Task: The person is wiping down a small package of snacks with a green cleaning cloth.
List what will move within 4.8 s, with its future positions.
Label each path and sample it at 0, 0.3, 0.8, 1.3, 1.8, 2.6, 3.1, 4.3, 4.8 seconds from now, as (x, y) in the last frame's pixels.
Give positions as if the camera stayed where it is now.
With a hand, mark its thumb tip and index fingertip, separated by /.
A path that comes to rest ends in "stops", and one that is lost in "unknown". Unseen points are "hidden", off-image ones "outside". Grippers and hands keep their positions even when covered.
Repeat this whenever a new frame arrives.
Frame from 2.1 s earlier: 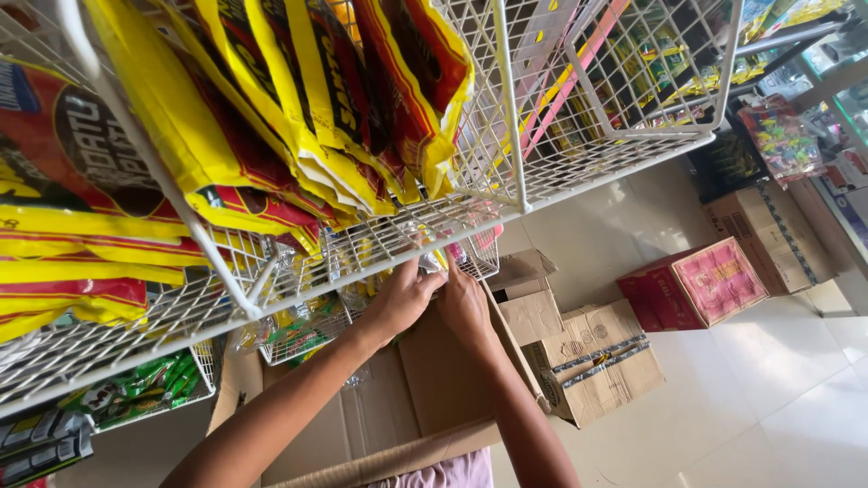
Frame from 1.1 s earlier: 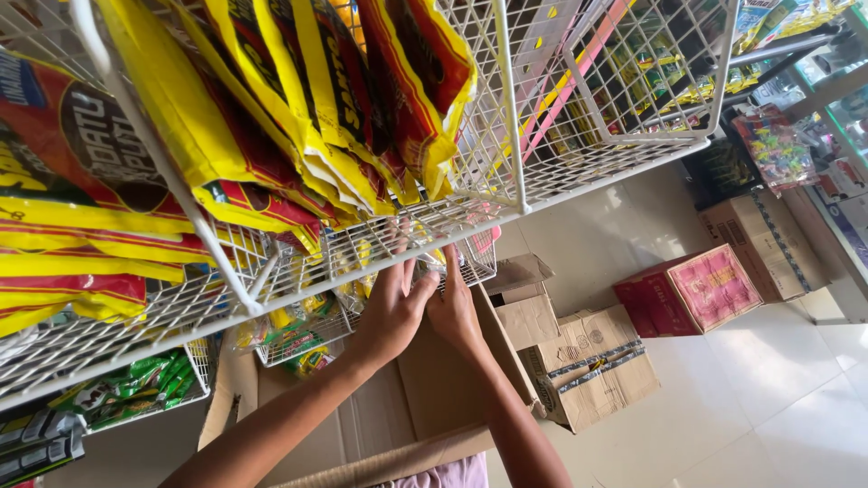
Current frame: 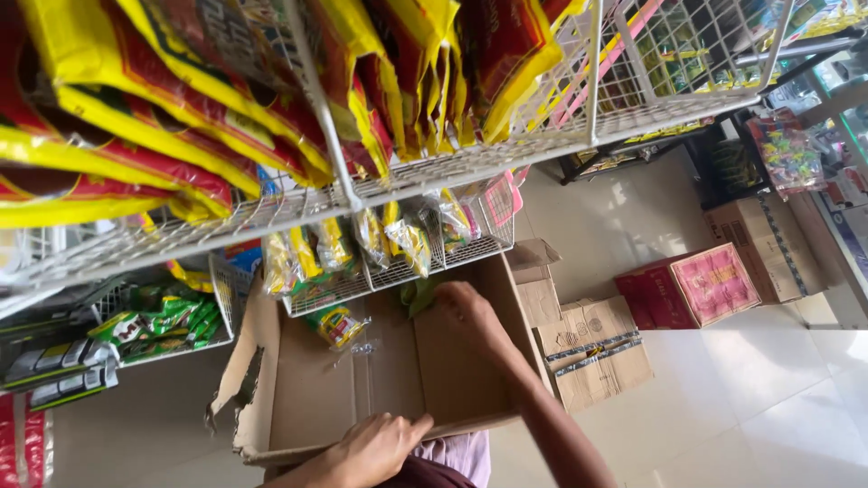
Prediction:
green cleaning cloth: (420, 294) (425, 289) (406, 303) (400, 302) (377, 319) (408, 338) (465, 329) (446, 303) (445, 306)
clear yellow-green snack packet: (338, 327) (338, 327) (338, 327) (338, 327) (341, 310) (373, 307) (392, 334) (447, 287) (440, 320)
left hand: (398, 439)/(415, 430) (394, 456)/(408, 445) (406, 433)/(416, 407) (336, 292)/(330, 290) (344, 296)/(336, 291) (359, 310)/(352, 310) (398, 336)/(408, 313) (426, 314)/(422, 300) (426, 329)/(440, 337)
right hand: (446, 311)/(436, 294) (429, 322)/(414, 302) (408, 309)/(406, 293) (394, 311)/(397, 303) (387, 324)/(382, 313) (431, 327)/(418, 321) (493, 319)/(483, 307) (435, 308)/(447, 278) (439, 308)/(447, 276)

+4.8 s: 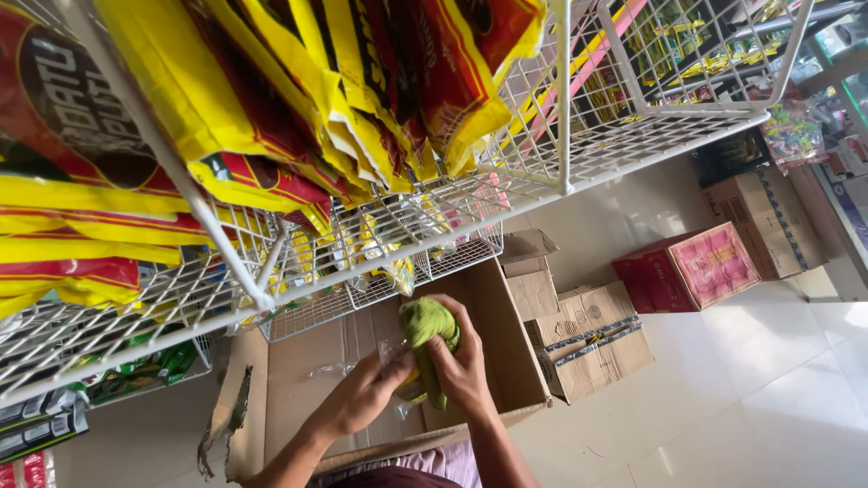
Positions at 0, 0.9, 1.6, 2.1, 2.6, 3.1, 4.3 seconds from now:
green cleaning cloth: (429, 333) (472, 311) (525, 326) (439, 369) (419, 367) (429, 333) (405, 351)
clear yellow-green snack packet: (407, 380) (411, 363) (392, 362) (398, 386) (445, 414) hidden hidden
left hand: (409, 360)/(426, 365) (398, 358)/(438, 358) (393, 319)/(404, 310) (392, 321)/(409, 320) (385, 328)/(412, 324) (391, 332)/(429, 326) (395, 329)/(418, 326)
right hand: (422, 336)/(429, 302) (486, 314)/(501, 296) (552, 303)/(545, 284) (455, 335)/(434, 301) (441, 354)/(445, 274) (397, 380)/(429, 344) (388, 386)/(396, 371)

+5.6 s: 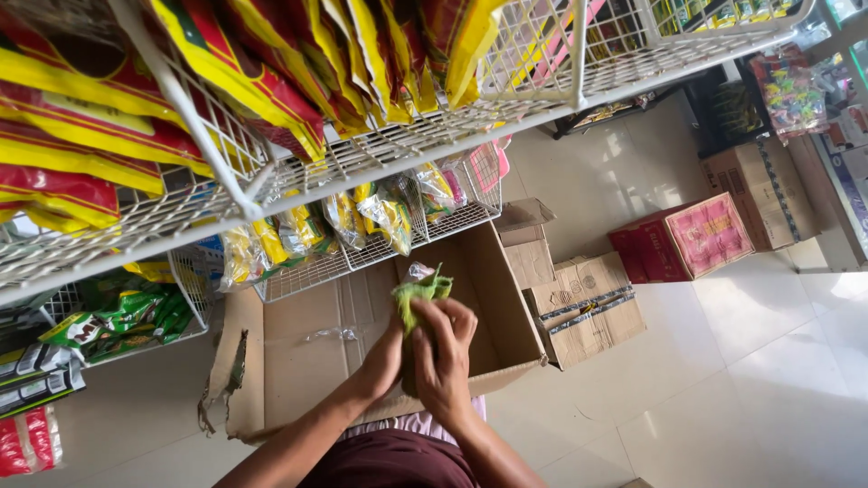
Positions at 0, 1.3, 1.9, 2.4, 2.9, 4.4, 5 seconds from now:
green cleaning cloth: (418, 301) (460, 274) (499, 275) (414, 301) (399, 301) (416, 298) (413, 303)
clear yellow-green snack packet: (418, 275) (428, 308) (435, 302) hidden hidden hidden hidden
left hand: (400, 311)/(436, 300) (427, 300)/(430, 280) (418, 302)/(423, 300) (413, 335)/(418, 328) (411, 339)/(412, 320) (412, 338)/(414, 333) (410, 341)/(411, 335)
right hand: (417, 332)/(413, 303) (450, 275)/(470, 252) (506, 288)/(523, 259) (421, 303)/(424, 287) (384, 319)/(401, 279) (416, 309)/(421, 284) (416, 317)/(417, 289)

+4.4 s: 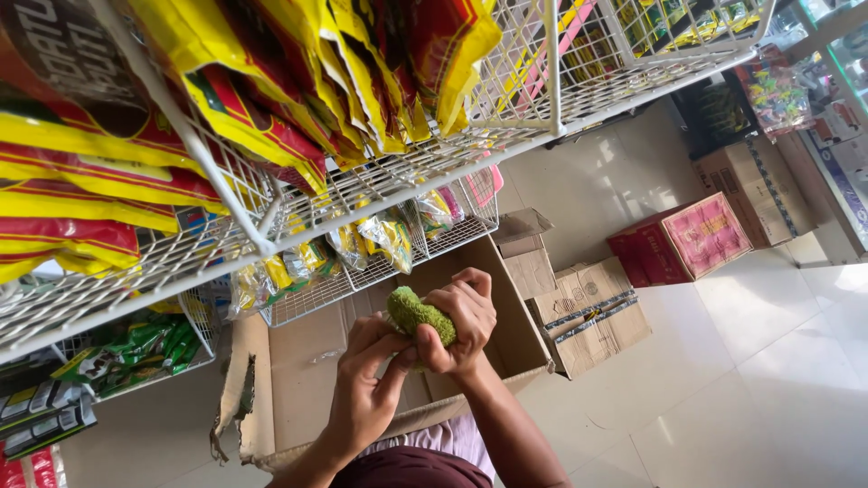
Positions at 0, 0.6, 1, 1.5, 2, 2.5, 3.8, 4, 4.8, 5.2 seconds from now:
green cleaning cloth: (419, 317) (416, 322) (444, 308) (449, 307) (425, 313) (448, 314) (413, 339) (425, 342) (407, 322) (394, 328)
clear yellow-green snack packet: hidden hidden (426, 349) (426, 338) (407, 332) (421, 336) hidden hidden hidden hidden
left hand: (418, 357)/(419, 351) (416, 360)/(417, 354) (418, 363)/(428, 353) (426, 355)/(429, 341) (422, 357)/(425, 351) (431, 368)/(438, 356) (413, 372)/(415, 360) (417, 377)/(419, 378) (413, 381)/(425, 356) (403, 379)/(402, 390)
right hand: (419, 328)/(422, 303) (420, 335)/(419, 308) (443, 311)/(446, 291) (444, 306)/(454, 293) (426, 317)/(432, 298) (453, 308)/(448, 299) (412, 360)/(414, 324) (425, 359)/(430, 325) (395, 333)/(409, 312) (382, 340)/(396, 316)

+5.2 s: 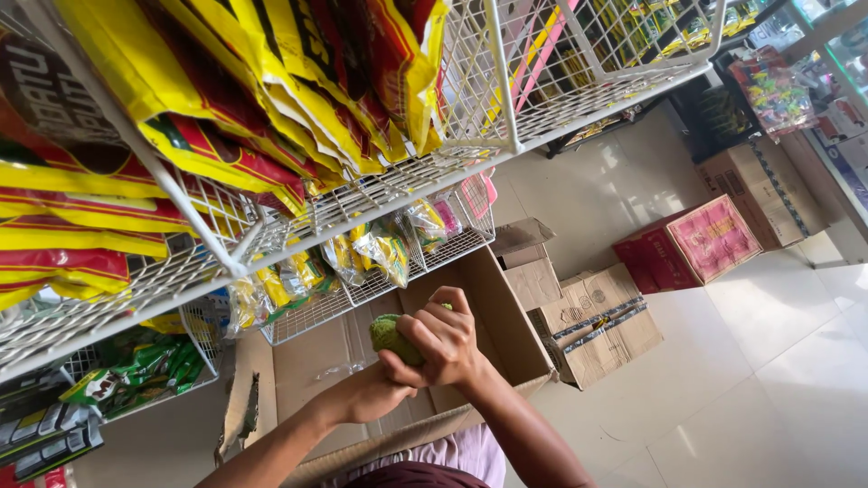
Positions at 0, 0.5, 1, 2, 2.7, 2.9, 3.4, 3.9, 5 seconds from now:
green cleaning cloth: (396, 338) (482, 293) (428, 321) (421, 325) (407, 331) (398, 348) (396, 334) (385, 331) (369, 356)
clear yellow-green snack packet: hidden (424, 349) (405, 341) (398, 345) (394, 359) (410, 326) (417, 311) (371, 352) (379, 323)
left hand: (409, 390)/(409, 400) (401, 360)/(411, 305) (405, 352)/(408, 306) (397, 346)/(412, 305) (380, 336)/(416, 327) (378, 332)/(395, 295) (370, 351)/(376, 310) (344, 346)/(363, 300) (333, 341)/(361, 297)
right hand: (384, 350)/(397, 326) (521, 279)/(498, 267) (434, 335)/(432, 297) (420, 335)/(426, 295) (411, 342)/(408, 307) (404, 362)/(405, 317) (388, 358)/(389, 330) (384, 339)/(385, 315) (364, 372)/(360, 354)

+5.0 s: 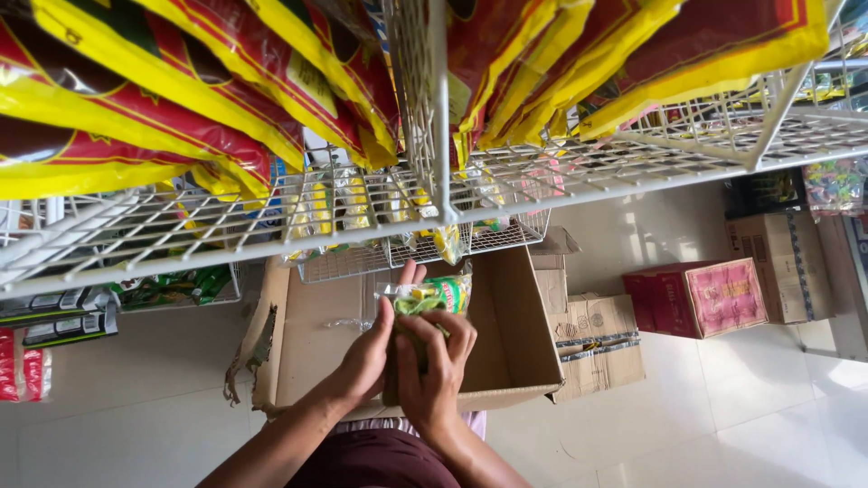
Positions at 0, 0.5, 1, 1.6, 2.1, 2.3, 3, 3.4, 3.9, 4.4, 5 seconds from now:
green cleaning cloth: (411, 325) (404, 332) (418, 300) (439, 308) (444, 315) (445, 315) (427, 312) (422, 312) (429, 310) (444, 308) (431, 310)
clear yellow-green snack packet: (430, 296) (420, 295) (439, 287) (410, 330) (414, 328) (414, 329) (406, 337) (403, 339) (403, 334) (405, 333) (404, 340)
right hand: (400, 339)/(403, 320) (394, 347)/(396, 330) (409, 332)/(414, 302) (447, 317)/(443, 292) (460, 314)/(457, 293) (457, 316)/(452, 299) (431, 325)/(423, 303) (424, 327)/(414, 305) (433, 319)/(423, 299) (450, 315)/(444, 296) (431, 327)/(425, 306)

